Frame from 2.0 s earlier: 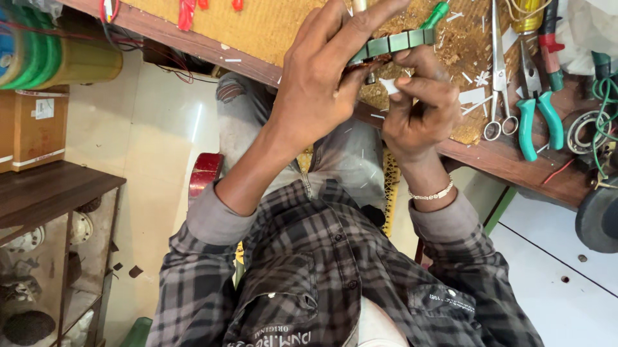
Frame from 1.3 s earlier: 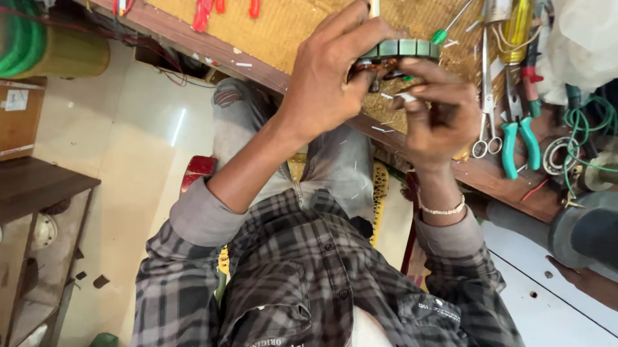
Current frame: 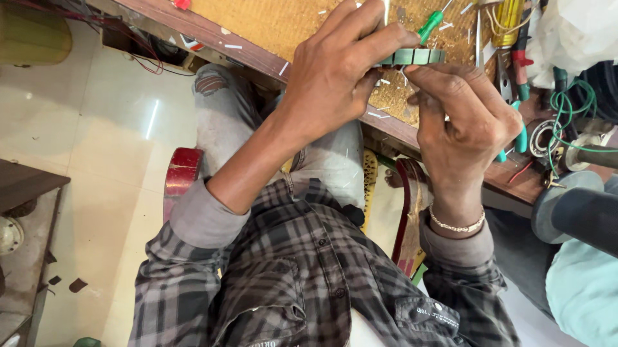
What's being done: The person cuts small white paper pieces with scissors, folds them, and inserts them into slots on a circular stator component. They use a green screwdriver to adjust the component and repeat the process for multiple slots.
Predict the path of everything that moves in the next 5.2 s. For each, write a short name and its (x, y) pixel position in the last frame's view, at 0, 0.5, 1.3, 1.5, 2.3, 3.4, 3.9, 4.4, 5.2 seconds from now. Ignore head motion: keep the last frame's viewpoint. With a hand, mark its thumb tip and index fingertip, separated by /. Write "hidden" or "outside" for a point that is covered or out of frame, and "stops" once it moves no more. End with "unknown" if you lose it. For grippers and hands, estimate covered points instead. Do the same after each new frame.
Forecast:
green circular stator with copper coils and metal shaft: (406, 58) (398, 59) (405, 50) (407, 47) (408, 45) (407, 49) (420, 82) (403, 79) (399, 89)
small white paper piece: (405, 73) (408, 70) (403, 66) (403, 61) (406, 59) (403, 60) (414, 94) (404, 93) hidden
left hand: (371, 67)/(405, 42) (389, 75)/(393, 40) (389, 69)/(398, 27) (390, 71)/(398, 24) (396, 72)/(396, 25) (389, 70)/(397, 39) (393, 92)/(430, 47) (402, 111)/(401, 47) (396, 104)/(393, 69)
right hand: (432, 86)/(417, 75) (421, 73)/(427, 69) (432, 71)/(424, 68) (430, 67)/(421, 66) (409, 62)/(413, 62) (404, 67)/(406, 67) (415, 106)/(456, 52) (401, 101)/(422, 58) (395, 96)/(419, 67)

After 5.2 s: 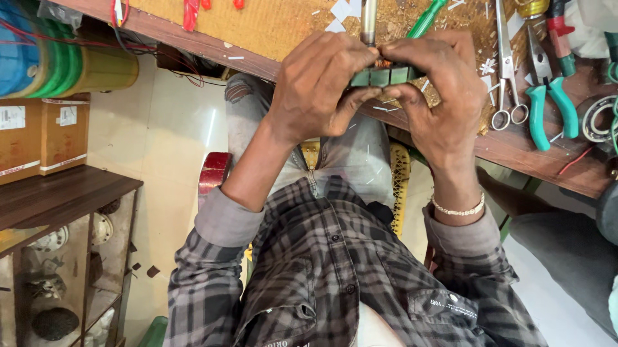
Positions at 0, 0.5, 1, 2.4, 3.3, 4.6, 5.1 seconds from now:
green circular stator with copper coils and metal shaft: (379, 75) (373, 81) (371, 81) (387, 47) (377, 49) (370, 47) (359, 45)
green-handled screwdriver: (428, 17) (428, 17) (428, 17) (590, 25) (470, 31) (477, 27) (491, 72)
left hand: (381, 91)/(368, 55) (382, 117)/(363, 75) (379, 113)/(361, 82) (389, 58)/(383, 26) (376, 65)/(390, 25) (364, 69)/(366, 28) (363, 60)/(347, 26)
right hand: (376, 83)/(397, 49) (383, 111)/(400, 74) (393, 94)/(397, 79) (530, 37)/outside (423, 41)/outside (442, 34)/outside (470, 74)/outside

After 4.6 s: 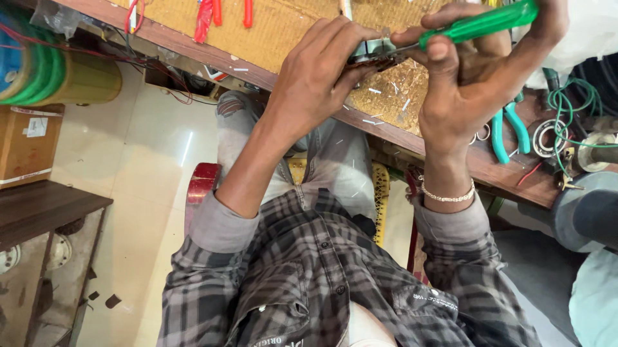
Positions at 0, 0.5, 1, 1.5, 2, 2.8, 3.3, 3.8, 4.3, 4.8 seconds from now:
green circular stator with copper coils and metal shaft: (372, 52) (362, 51) (358, 63) (366, 66) (383, 35) (388, 49) stops
green-handled screwdriver: (464, 30) (476, 65) (473, 75) (456, 90) (487, 94) (456, 109) (468, 86) (471, 112) (479, 90) (458, 105)
left hand: (364, 73)/(370, 34) (364, 64)/(353, 33) (339, 76)/(343, 4) (337, 76)/(357, 43) (363, 50)/(365, 20) (353, 57)/(399, 34) unknown
right hand: (434, 39)/(531, 6) (457, 72)/(571, 51) (469, 73)/(473, 46) (426, 97)/(434, 74) (464, 94)/(487, 77) (428, 103)/(456, 84) (434, 74)/(459, 59) (446, 97)/(467, 81) (456, 90)/(479, 62) (431, 96)/(450, 74)

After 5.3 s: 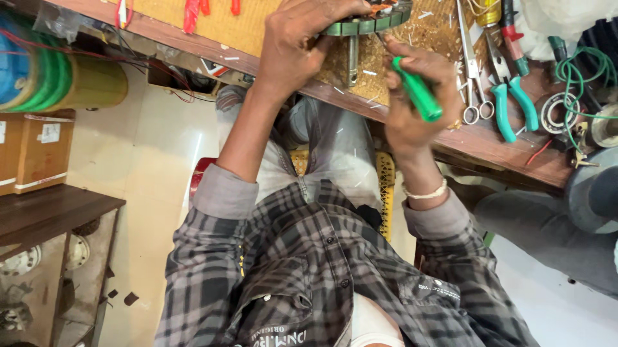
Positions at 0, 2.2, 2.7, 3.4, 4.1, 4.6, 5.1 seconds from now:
green circular stator with copper coils and metal shaft: (365, 17) (356, 29) stops
steel scissors: (471, 69) hidden (486, 79) (484, 143) (341, 165) (335, 163) (336, 164)
small white paper piece: hidden (338, 39) (338, 39) (327, 92) (317, 136) stops
left hand: (342, 31)/(364, 3) (331, 47)/outside (330, 73)/(314, 33) (304, 93)/(309, 84) (312, 131)/(316, 127) (311, 128)/(315, 125) (310, 126)/(314, 127)
right hand: (393, 53)/(411, 44) (472, 38)/(486, 45) (487, 129)/(507, 111) (465, 179)/(486, 151) (345, 219)/(333, 190) (341, 215)/(330, 190) (342, 212)/(338, 199)

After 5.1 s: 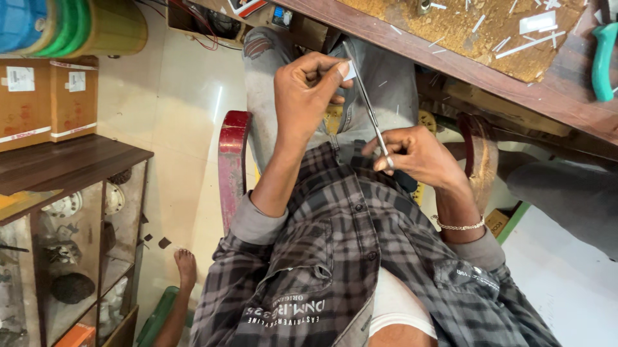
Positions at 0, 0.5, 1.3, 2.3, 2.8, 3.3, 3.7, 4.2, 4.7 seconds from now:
steel scissors: (371, 111) (417, 76) (361, 119) (388, 161) (595, 21) outside stops
small white paper piece: (349, 70) (337, 62) (346, 79) (339, 73) (341, 91) (355, 101) (362, 107) (363, 101) (369, 90)
left hand: (344, 63)/(348, 65) (338, 66)/(336, 50) (340, 75)/(343, 71) (334, 67)/(337, 65) (340, 92)/(336, 83) (348, 104)/(344, 104) (353, 110)/(358, 104) (351, 102)/(350, 97) (360, 94)/(358, 89)
right hand: (372, 168)/(367, 154) (388, 153)/(384, 126) (358, 178)/(348, 148) (371, 172)/(372, 158) (565, 139)/(572, 122) (358, 106)/(359, 89) (372, 118)/(376, 106) (365, 104)/(368, 95) (369, 101)/(372, 91)

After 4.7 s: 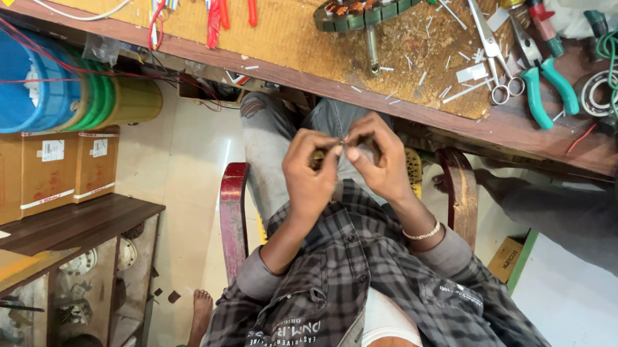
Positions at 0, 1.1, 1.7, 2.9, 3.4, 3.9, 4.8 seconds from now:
green circular stator with copper coils and metal shaft: (365, 12) (365, 12) (365, 12) (365, 12) outside (380, 7) (380, 7)
small white paper piece: (343, 142) (330, 158) (331, 157) hidden hidden (386, 34) outside
left hand: (339, 143)/(336, 140) (325, 160)/(326, 159) (322, 159)/(322, 155) (365, 98)/(351, 54) (365, 8)/outside (365, 15)/outside (374, 7)/outside
right hand: (346, 149)/(349, 140) (337, 169)/(341, 158) (335, 160)/(339, 149) (413, 126)/(411, 119) (463, 72)/(474, 67) (392, 32)/(398, 31) outside

